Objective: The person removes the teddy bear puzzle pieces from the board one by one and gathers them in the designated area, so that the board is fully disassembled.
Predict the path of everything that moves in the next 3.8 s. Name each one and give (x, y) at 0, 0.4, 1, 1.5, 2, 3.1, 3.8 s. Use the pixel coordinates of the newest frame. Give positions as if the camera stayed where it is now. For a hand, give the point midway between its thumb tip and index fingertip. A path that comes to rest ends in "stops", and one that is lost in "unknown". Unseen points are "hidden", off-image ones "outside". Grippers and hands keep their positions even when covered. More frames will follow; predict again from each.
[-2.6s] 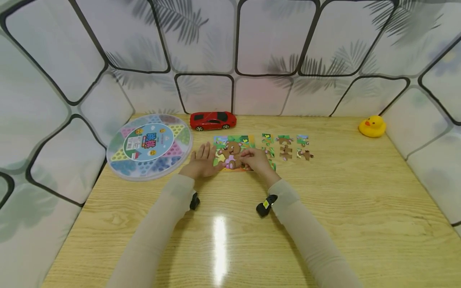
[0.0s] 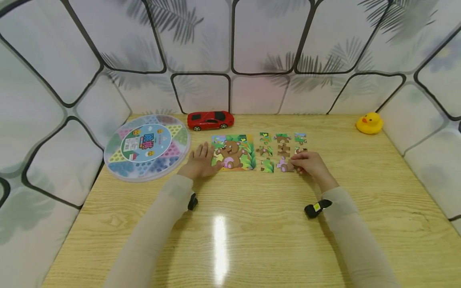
right hand: (291, 160) (295, 159) (283, 153) (254, 153) (228, 157) stops

